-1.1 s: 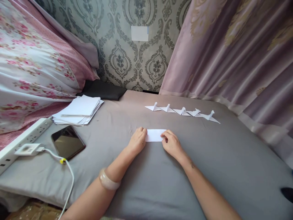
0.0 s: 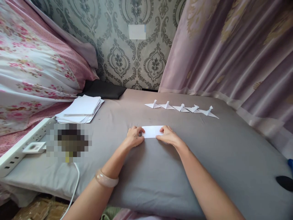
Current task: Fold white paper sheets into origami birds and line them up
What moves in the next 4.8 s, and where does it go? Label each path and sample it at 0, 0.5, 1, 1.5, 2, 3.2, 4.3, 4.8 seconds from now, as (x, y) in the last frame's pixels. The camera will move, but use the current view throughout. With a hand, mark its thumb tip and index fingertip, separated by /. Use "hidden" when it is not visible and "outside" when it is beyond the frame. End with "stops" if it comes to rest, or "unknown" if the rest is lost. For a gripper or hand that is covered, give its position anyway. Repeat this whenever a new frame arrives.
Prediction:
white folded paper sheet: (152, 131) (154, 131) (159, 133) (161, 133) (160, 133) (149, 125) stops
left hand: (143, 137)/(144, 133) (142, 137)/(143, 134) (147, 131)/(145, 129) (152, 136)/(153, 134) (151, 137)/(150, 131) (150, 137)/(154, 138) (155, 135)/(155, 139) (157, 133)/(155, 137)
right hand: (157, 137)/(160, 132) (161, 132)/(162, 131) (170, 135)/(170, 133) (174, 132)/(174, 131) (175, 137)/(175, 132) (166, 139)/(159, 135) (163, 138)/(162, 140) (164, 137)/(161, 139)

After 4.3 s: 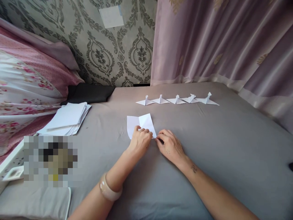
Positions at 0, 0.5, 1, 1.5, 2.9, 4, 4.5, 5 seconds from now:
left hand: (148, 137)/(148, 140) (150, 134)/(148, 139) (151, 133)/(148, 138) (150, 133)/(148, 138) (148, 134)/(148, 138) (139, 131)/(136, 133) (141, 128)/(134, 131) (142, 126)/(132, 129)
right hand: (158, 139)/(156, 141) (158, 138)/(156, 140) (160, 138)/(158, 141) (159, 138)/(158, 141) (161, 141)/(152, 138) (150, 146)/(149, 140) (148, 144)/(147, 136) (147, 145)/(146, 136)

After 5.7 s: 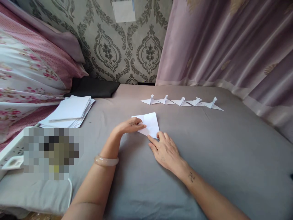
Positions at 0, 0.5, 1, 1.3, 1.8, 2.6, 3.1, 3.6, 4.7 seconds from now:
left hand: (148, 126)/(139, 129) (136, 137)/(139, 138) (127, 146)/(132, 144) (130, 145)/(133, 144) (131, 141)/(132, 142) (132, 140)/(131, 143) (132, 141)/(137, 143) (135, 148)/(140, 144) (136, 147)/(144, 138)
right hand: (152, 144)/(149, 137) (151, 140)/(147, 135) (146, 142)/(144, 143) (140, 140)/(143, 143) (140, 136)/(144, 139) (140, 136)/(142, 137) (140, 136)/(142, 137) (145, 134)/(149, 136) (150, 136)/(150, 136)

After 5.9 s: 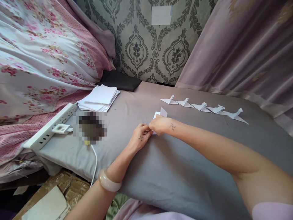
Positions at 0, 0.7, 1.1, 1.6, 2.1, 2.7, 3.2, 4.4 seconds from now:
left hand: (152, 132)/(154, 132) (153, 133)/(152, 135) (152, 133)/(151, 136) (145, 133)/(148, 132) (149, 134)/(150, 136) (146, 134)/(148, 135) (148, 136)/(154, 132) (145, 127)/(150, 126)
right hand: (157, 133)/(153, 133) (166, 139)/(160, 134) (163, 143)/(159, 134) (161, 144)/(158, 133) (159, 144)/(157, 134) (148, 145)/(153, 134) (149, 147)/(152, 135) (172, 142)/(165, 136)

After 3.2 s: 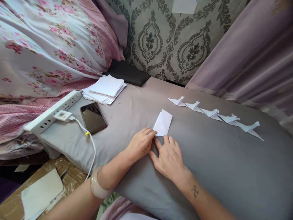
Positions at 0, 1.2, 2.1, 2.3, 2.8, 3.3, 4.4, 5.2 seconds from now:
white folded paper sheet: (163, 124) (164, 125) (174, 132) (174, 133) (171, 132) (172, 132) (171, 128) (171, 129)
left hand: (151, 138)/(158, 134) (148, 126)/(154, 126) (165, 141)/(173, 142) (171, 144)/(173, 145) (176, 148)/(174, 148) (178, 145)/(177, 148) (180, 142)/(177, 145) (181, 142)/(177, 145)
right hand: (151, 149)/(155, 137) (176, 148)/(168, 140) (189, 138)/(187, 127) (192, 137)/(191, 126) (192, 155)/(184, 151) (195, 155)/(186, 151) (189, 148)/(188, 151) (193, 148)/(191, 145)

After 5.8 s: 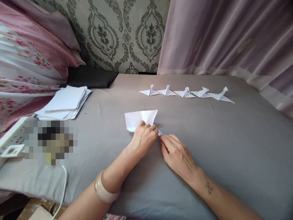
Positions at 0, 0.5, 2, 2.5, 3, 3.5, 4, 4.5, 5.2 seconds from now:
left hand: (153, 133)/(152, 138) (144, 132)/(143, 135) (143, 125)/(139, 129) (140, 124)/(133, 131) (137, 129)/(138, 130) (121, 134)/(128, 131) (125, 135)/(131, 135) (121, 136)/(127, 134) (128, 134)/(129, 135)
right hand: (166, 143)/(157, 142) (157, 146)/(155, 137) (149, 144)/(150, 132) (146, 145)/(149, 133) (150, 143)/(151, 134) (143, 137)/(141, 137) (138, 134)/(140, 138) (136, 132)/(138, 134) (136, 130)/(139, 135)

